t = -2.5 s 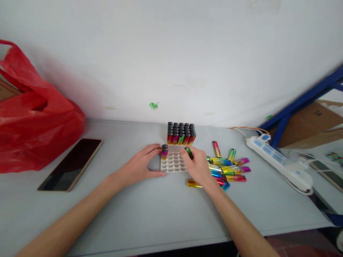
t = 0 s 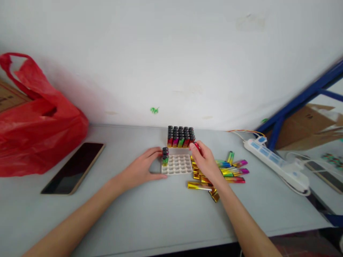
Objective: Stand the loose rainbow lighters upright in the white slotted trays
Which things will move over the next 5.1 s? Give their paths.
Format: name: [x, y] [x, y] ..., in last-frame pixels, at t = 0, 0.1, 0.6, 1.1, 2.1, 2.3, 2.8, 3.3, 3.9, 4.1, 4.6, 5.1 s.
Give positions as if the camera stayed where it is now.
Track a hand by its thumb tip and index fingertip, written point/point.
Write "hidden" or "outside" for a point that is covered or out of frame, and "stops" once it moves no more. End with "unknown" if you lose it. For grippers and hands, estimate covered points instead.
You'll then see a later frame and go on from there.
red and gold lighter: [198, 148] [193, 151] [191, 157] [180, 161] [165, 163] stops
green and gold lighter: [230, 157] [230, 157] [230, 157] [230, 157] [230, 157] [226, 153] [218, 144] [182, 159] [186, 159] [186, 160] [177, 162] [170, 168]
right hand: [188, 145]/[190, 155] [185, 147]/[191, 159] [183, 152]/[191, 164] [175, 158]/[179, 166] [187, 148]/[187, 154] [219, 143]/[218, 143] [211, 143]/[211, 141] [174, 156]/[179, 164] [177, 156]/[187, 167] [178, 159]/[185, 168] [173, 162]/[176, 167] [169, 170]/[169, 170]

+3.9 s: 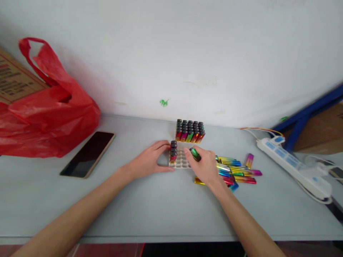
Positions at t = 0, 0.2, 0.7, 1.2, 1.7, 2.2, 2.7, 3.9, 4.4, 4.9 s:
green and gold lighter: [195, 153] [195, 155] [185, 155] [177, 161] [173, 160] [171, 162] stops
magenta and gold lighter: [254, 172] [254, 172] [254, 172] [254, 172] [254, 172] [254, 172] [254, 172] hidden [200, 151] [200, 151]
right hand: [186, 149]/[195, 162] [186, 153]/[193, 162] [181, 155]/[183, 161] [176, 163]/[177, 163] [168, 166]/[177, 164] [219, 137]/[216, 143] [267, 173]/[263, 163] unknown

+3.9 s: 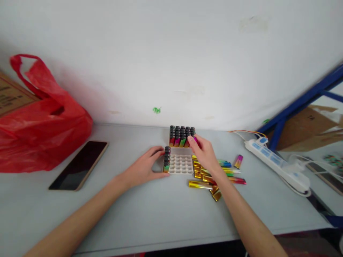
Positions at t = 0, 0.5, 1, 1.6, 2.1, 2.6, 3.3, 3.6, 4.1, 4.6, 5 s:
magenta and gold lighter: hidden [192, 156] [192, 155] [182, 156] [176, 157] [175, 153] stops
blue and gold lighter: [224, 163] [224, 163] [224, 163] [224, 163] [224, 163] [225, 158] [225, 150] [221, 133] [198, 143] [198, 153] [199, 154]

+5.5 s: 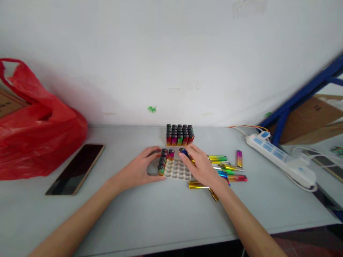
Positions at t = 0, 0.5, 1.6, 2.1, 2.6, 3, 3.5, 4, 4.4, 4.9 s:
blue and gold lighter: [184, 153] [172, 159] [170, 156] stops
magenta and gold lighter: [239, 158] [239, 158] [232, 142] [192, 150] [190, 153] [191, 152] [177, 159] [169, 162] stops
green and gold lighter: [223, 158] [223, 158] [223, 158] [223, 158] [223, 158] [223, 158] [223, 158] [223, 158] [223, 158] [216, 145]
right hand: [180, 153]/[184, 160] [170, 159]/[177, 164] [225, 138]/[225, 142] [182, 145]/[192, 158] [179, 149]/[189, 161] [181, 149]/[187, 157] [177, 155]/[182, 164] [166, 165]/[175, 166] [215, 153]/[213, 153] [213, 144]/[214, 144]

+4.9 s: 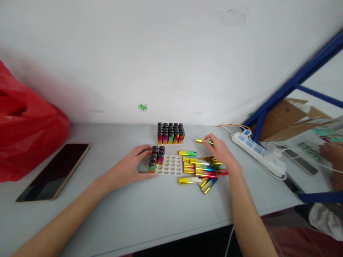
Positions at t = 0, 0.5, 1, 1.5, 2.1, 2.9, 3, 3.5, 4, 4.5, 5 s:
green and gold lighter: [205, 142] [187, 146] [184, 149] [184, 149] [171, 157] [162, 166] [160, 165] stops
silver and gold lighter: hidden [207, 156] [207, 156] [207, 156] [207, 156] [207, 156] [207, 156] [207, 156] [209, 149] [201, 125] [183, 142]
right hand: [202, 142]/[203, 142] [186, 138]/[183, 147] [177, 147]/[186, 157] [176, 146]/[185, 157] [169, 152]/[176, 160] [158, 172]/[162, 168] [157, 170]/[164, 167] [203, 149]/[201, 148] [210, 150]/[212, 151] [204, 122]/[201, 126] [178, 140]/[181, 151]

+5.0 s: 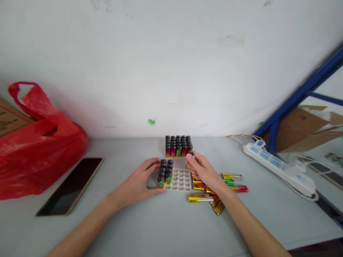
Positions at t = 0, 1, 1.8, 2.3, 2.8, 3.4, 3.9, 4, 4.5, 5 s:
silver and gold lighter: [191, 157] [191, 165] [175, 181] [171, 180] stops
black smartphone with gold edges: [72, 186] [72, 186] [72, 186] [72, 186] [72, 186] [78, 180] [79, 179] [79, 181] [67, 186] [71, 180]
left hand: [164, 190]/[163, 167] [162, 190]/[163, 168] [165, 190]/[164, 168] [166, 190]/[164, 169] [163, 195]/[163, 163] [91, 174]/[74, 166] [93, 173]/[77, 158] [92, 175]/[69, 161] [86, 182]/[56, 165] [88, 179]/[62, 164]
right hand: [186, 154]/[189, 164] [186, 154]/[191, 173] [173, 182]/[177, 184] [170, 184]/[172, 180] [171, 181]/[183, 186] [192, 159]/[191, 171] [190, 160]/[190, 172] [191, 160]/[190, 172] [198, 162]/[195, 172] [208, 154]/[204, 165]

